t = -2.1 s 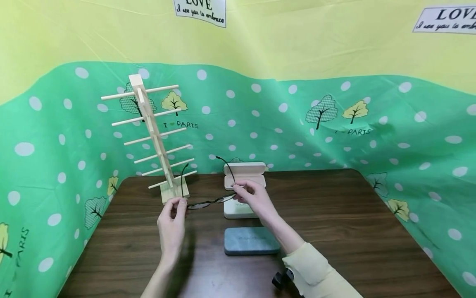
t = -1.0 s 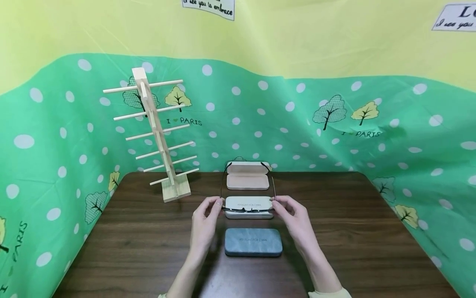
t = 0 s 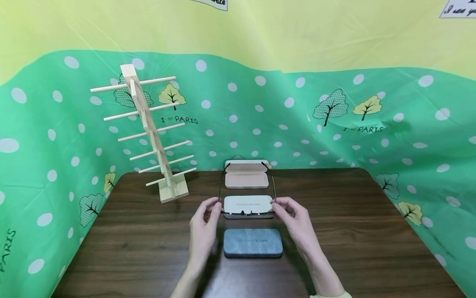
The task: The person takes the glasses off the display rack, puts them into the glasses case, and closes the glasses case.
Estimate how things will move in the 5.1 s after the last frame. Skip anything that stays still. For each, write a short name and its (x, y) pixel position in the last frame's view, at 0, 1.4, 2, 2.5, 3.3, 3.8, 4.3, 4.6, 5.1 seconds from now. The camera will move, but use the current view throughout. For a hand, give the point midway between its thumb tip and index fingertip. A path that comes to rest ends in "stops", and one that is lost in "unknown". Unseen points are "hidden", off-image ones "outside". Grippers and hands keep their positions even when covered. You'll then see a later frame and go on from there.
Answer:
left hand: (227, 203) (230, 199) (233, 201) (239, 206) (240, 209) (238, 211) stops
right hand: (280, 205) (284, 202) (285, 202) (286, 203) (285, 201) stops

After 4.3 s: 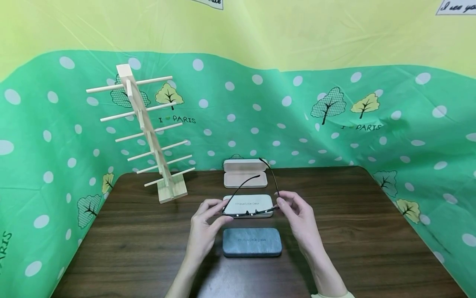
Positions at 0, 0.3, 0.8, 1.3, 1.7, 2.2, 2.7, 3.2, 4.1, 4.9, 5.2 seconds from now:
right hand: (285, 198) (285, 196) (284, 197) (280, 201) (281, 199) (281, 201) (280, 203) (280, 206) stops

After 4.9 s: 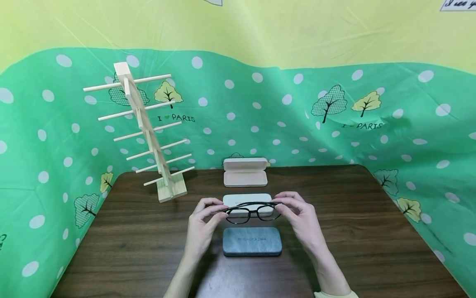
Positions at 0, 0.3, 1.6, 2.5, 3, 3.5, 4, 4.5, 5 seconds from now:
black-framed glasses: (253, 213) (252, 213) (247, 193) (244, 179) stops
left hand: (235, 213) (234, 213) (232, 190) (230, 178) (231, 174) stops
right hand: (282, 204) (280, 206) (276, 189) (271, 175) (268, 172) (268, 171) (268, 173) stops

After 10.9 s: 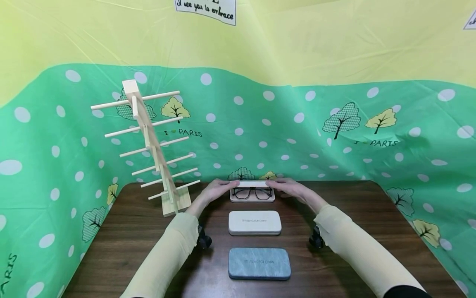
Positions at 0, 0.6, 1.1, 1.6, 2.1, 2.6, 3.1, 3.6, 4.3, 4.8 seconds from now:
left hand: (244, 183) (241, 184) (241, 184) (240, 185) (241, 185) (241, 187) (242, 191) (242, 192) (239, 191) (237, 194)
right hand: (276, 182) (278, 183) (277, 184) (277, 185) (277, 185) (276, 188) (276, 193) (276, 193) (280, 192) (285, 192)

